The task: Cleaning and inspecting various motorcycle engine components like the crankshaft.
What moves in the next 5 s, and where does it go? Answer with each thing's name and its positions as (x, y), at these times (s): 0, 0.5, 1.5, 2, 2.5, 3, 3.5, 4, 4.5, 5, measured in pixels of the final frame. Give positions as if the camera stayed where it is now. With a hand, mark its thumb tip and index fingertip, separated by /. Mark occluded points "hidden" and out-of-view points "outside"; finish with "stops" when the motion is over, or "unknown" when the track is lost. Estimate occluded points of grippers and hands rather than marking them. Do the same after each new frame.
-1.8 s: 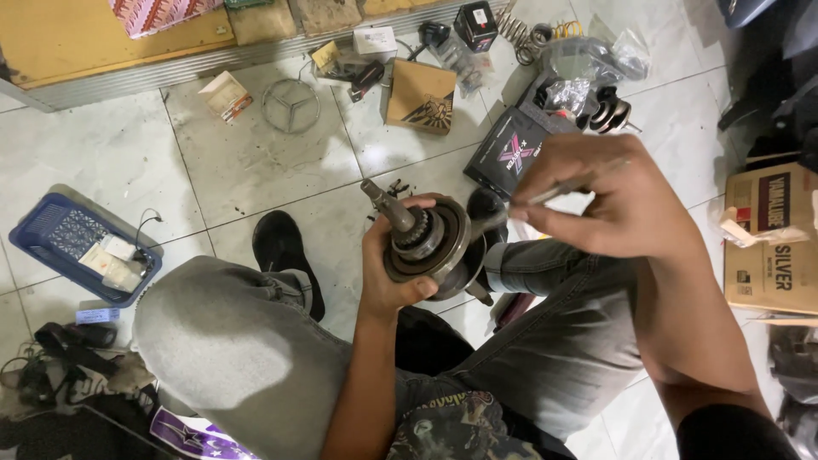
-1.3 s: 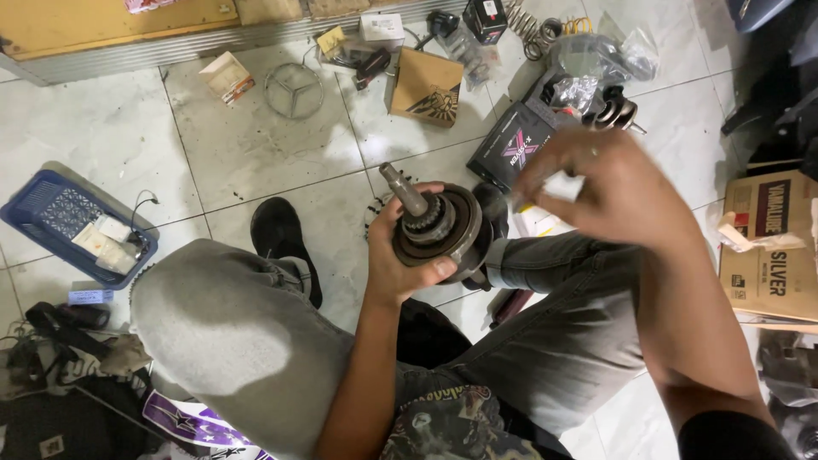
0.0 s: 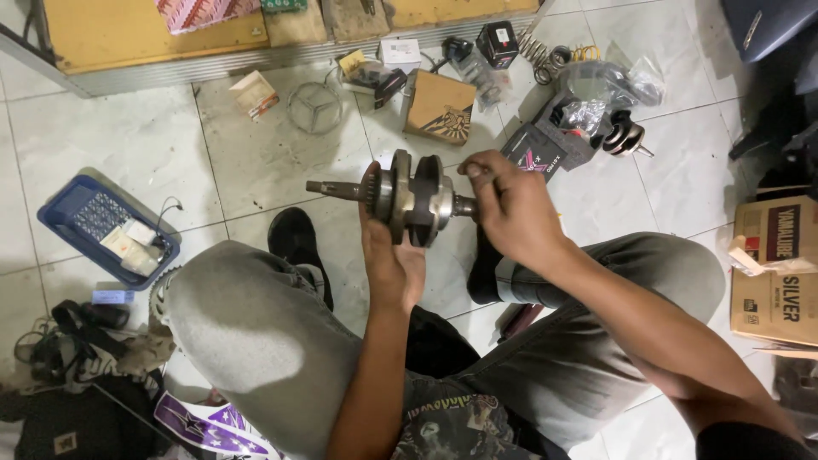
steel crankshaft with connecting rod: (412, 199) (412, 232) (417, 233) (428, 233) (431, 232) (428, 230) (430, 230) (432, 229) (425, 226) (423, 226)
small thin cleaning brush: hidden hidden (523, 233) (517, 256) (508, 244) (517, 258) (505, 243) (509, 235) (511, 216) (500, 233)
left hand: (372, 228)/(373, 169) (352, 264)/(392, 183) (408, 243)/(401, 205) (416, 240)/(412, 205) (416, 239)/(415, 204) (414, 235)/(411, 203) (416, 235)/(412, 203) (420, 235)/(415, 204) (411, 226)/(408, 198) (403, 227)/(404, 198)
right hand: (473, 170)/(467, 169) (468, 213)/(462, 227) (528, 254)/(524, 251) (525, 255)/(514, 248) (505, 263)/(497, 255) (511, 266)/(503, 261) (509, 245)/(497, 236) (508, 231)/(502, 230) (515, 222)/(509, 220) (502, 258)/(493, 247)

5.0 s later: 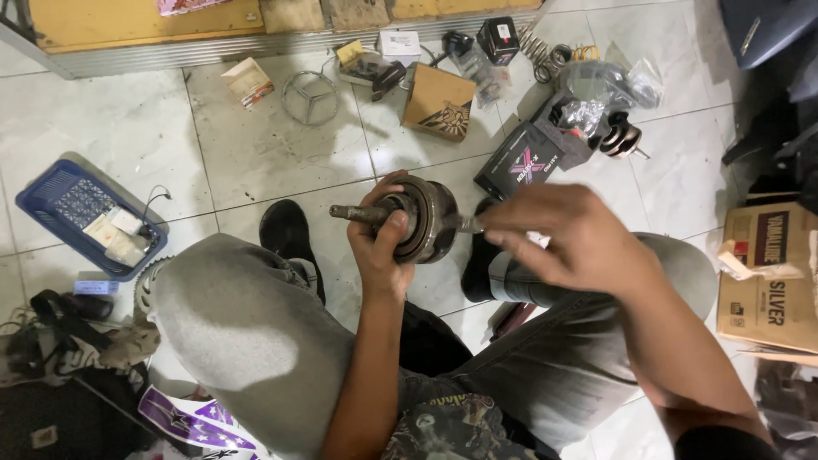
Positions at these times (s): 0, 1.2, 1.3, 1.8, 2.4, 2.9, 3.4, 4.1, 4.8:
steel crankshaft with connecting rod: (419, 218) (419, 224) (421, 225) (421, 224) (426, 227) (419, 225) (423, 223) (430, 229) (433, 234)
small thin cleaning brush: (498, 226) (477, 253) (495, 226) (479, 243) (478, 237) (477, 253) (463, 249) (512, 228) (513, 211)
left hand: (400, 218)/(401, 189) (373, 209)/(415, 176) (374, 209)/(417, 176) (382, 211)/(415, 177) (380, 210)/(425, 177) (376, 211)/(413, 177) (386, 214)/(411, 178) (395, 219)/(423, 180) (366, 213)/(429, 183)
right hand: (500, 252)/(491, 240) (468, 269)/(458, 258) (488, 235)/(479, 230) (468, 250)/(463, 239) (466, 261)/(461, 252) (472, 246)/(469, 242) (454, 247)/(451, 236) (526, 197)/(519, 203) (511, 229)/(503, 227)

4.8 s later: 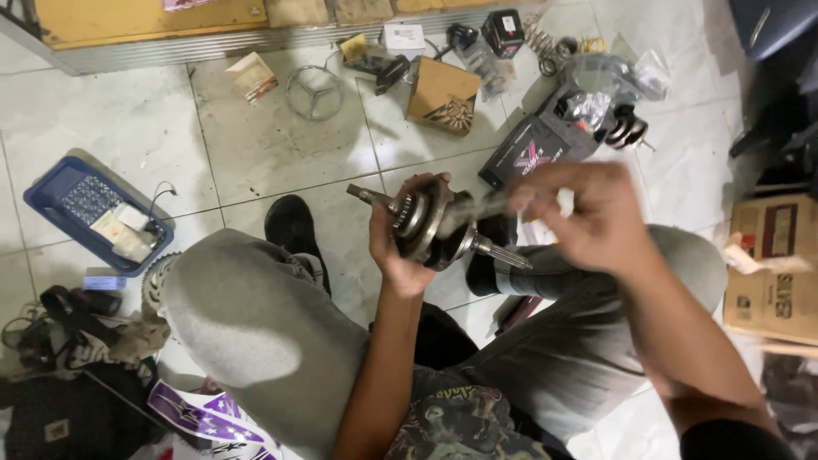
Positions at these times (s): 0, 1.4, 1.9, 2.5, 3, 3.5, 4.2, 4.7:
steel crankshaft with connecting rod: (436, 226) (437, 237) (429, 233) (421, 229) (414, 217) (421, 213) (434, 206) (417, 216)
small thin cleaning brush: (518, 202) (490, 123) (493, 157) (512, 240) (469, 249) (459, 287) hidden hidden
left hand: (368, 205)/(432, 175) (365, 208)/(432, 183) (357, 211)/(425, 187) (357, 211)/(416, 185) (348, 207)/(401, 178) (354, 204)/(404, 176) (376, 220)/(405, 152) (355, 233)/(402, 153)
right hand: (515, 220)/(507, 218) (496, 184)/(481, 187) (512, 196)/(481, 182) (523, 247)/(519, 244) (476, 264)/(476, 259) (467, 296)/(461, 289) (483, 172)/(479, 188) (464, 199)/(461, 223)

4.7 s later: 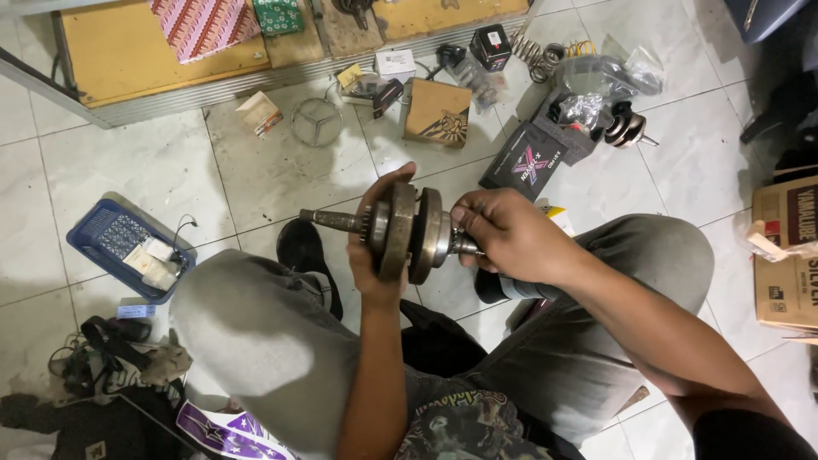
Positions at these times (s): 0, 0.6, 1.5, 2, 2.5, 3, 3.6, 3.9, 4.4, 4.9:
steel crankshaft with connecting rod: (409, 233) (417, 221) (439, 241) (438, 245) (436, 251) (435, 256) (445, 268) (446, 267) (441, 266) (448, 265)
small thin cleaning brush: hidden (541, 123) (519, 192) (519, 191) (526, 224) (523, 200) (552, 236) (543, 224) (540, 220) (546, 239)
left hand: (347, 251)/(393, 175) (373, 212)/(412, 181) (386, 216)/(440, 198) (378, 219)/(442, 199) (384, 229)/(445, 205) (371, 237)/(441, 210) (401, 249)/(455, 231) (401, 247)/(456, 235) (388, 245)/(452, 231) (401, 241)/(455, 230)
right hand: (454, 214)/(454, 237) (568, 119)/(549, 125) (547, 189)/(529, 188) (532, 193)/(522, 195) (557, 200)/(538, 202) (555, 190)/(538, 190) (575, 214)/(556, 217) (576, 209)/(557, 211) (568, 204)/(548, 207) (568, 216)/(547, 221)

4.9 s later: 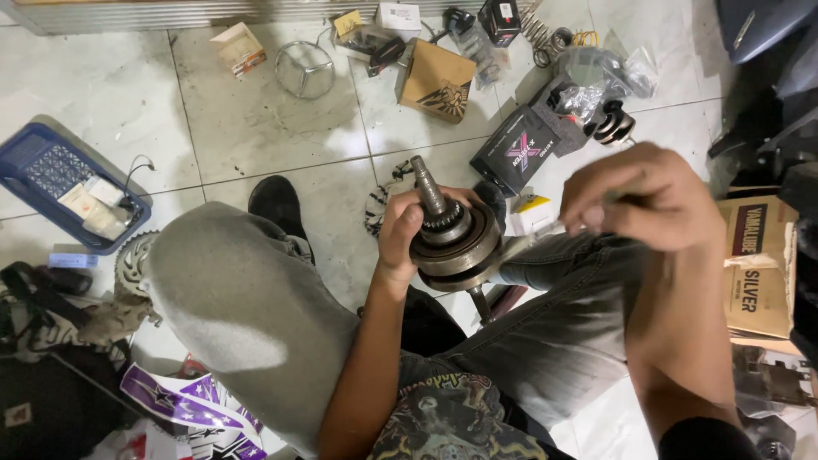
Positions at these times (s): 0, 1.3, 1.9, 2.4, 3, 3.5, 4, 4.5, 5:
steel crankshaft with connecting rod: (455, 244) (441, 216) (440, 215) (436, 224) (451, 229) (454, 228) (489, 167) (448, 211) (453, 212)
small thin cleaning brush: (562, 226) (538, 209) (528, 194) (545, 178) (558, 126) hidden hidden hidden (584, 74)
left hand: (412, 212)/(462, 207) (412, 187)/(435, 183) (405, 185)/(427, 185) (359, 183)/(433, 182) (410, 210)/(437, 184) (481, 220)/(448, 174) (452, 199)/(438, 142) (450, 263)/(438, 172) (494, 263)/(432, 162)
right hand: (589, 205)/(567, 207) (554, 217)/(537, 219) (547, 202)/(527, 205) (578, 179)/(561, 180) (572, 126)/(558, 129) (470, 179)/(448, 187) (539, 131)/(516, 119) (519, 173)/(495, 148) (624, 53)/(610, 56)

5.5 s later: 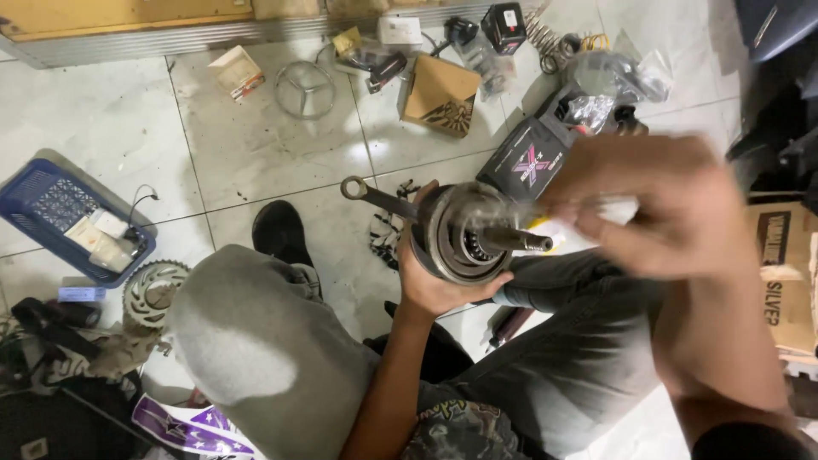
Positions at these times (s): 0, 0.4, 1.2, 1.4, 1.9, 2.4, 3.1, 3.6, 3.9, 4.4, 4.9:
steel crankshaft with connecting rod: (464, 234) (468, 230) (443, 220) (441, 219) (439, 222) (433, 214) (465, 234) (471, 233) (467, 227) (450, 221) (443, 216)
small thin cleaning brush: (556, 206) (549, 249) (538, 261) (517, 270) (563, 190) (543, 228) (574, 184) (533, 232) (524, 231) (539, 289) (543, 259)
left hand: (507, 277)/(438, 185) (512, 273)/(454, 190) (492, 259)/(417, 176) (486, 259)/(417, 179) (486, 270)/(419, 179) (484, 255)/(416, 181) (501, 280)/(443, 185) (508, 276)/(447, 183) (506, 271)/(443, 183) (492, 262)/(436, 181) (490, 253)/(437, 181)
right hand: (575, 179)/(568, 185) (548, 234)/(540, 232) (547, 269)/(540, 250) (544, 304)/(532, 298) (585, 163)/(580, 162) (573, 246)/(558, 241) (592, 185)/(586, 179) (555, 241)/(545, 235) (534, 242)/(528, 242) (541, 306)/(525, 293) (564, 283)/(553, 267)

